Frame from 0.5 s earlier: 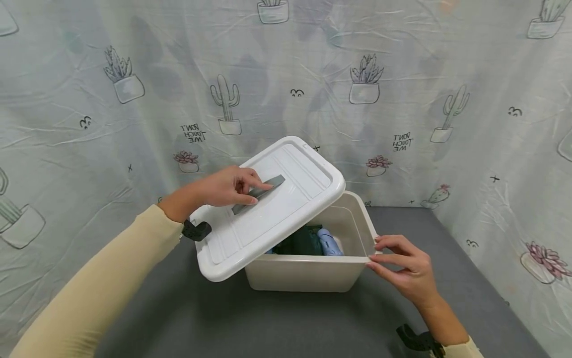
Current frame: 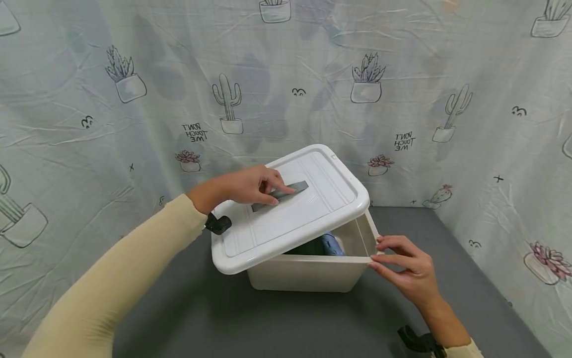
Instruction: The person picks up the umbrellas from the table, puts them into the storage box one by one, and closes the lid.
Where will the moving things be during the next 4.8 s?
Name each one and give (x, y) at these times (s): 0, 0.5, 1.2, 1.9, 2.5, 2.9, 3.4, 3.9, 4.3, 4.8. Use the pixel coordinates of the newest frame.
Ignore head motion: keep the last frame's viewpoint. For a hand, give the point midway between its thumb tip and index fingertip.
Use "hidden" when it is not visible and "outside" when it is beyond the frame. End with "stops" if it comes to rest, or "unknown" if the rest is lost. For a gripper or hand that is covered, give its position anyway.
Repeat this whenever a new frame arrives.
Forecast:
white storage box lid with gray handle: (290, 207) (306, 210) (311, 216) (308, 220) stops
left hand: (283, 199) (304, 204) (311, 213) (310, 218) (309, 221) (307, 221) (286, 206) (260, 205) stops

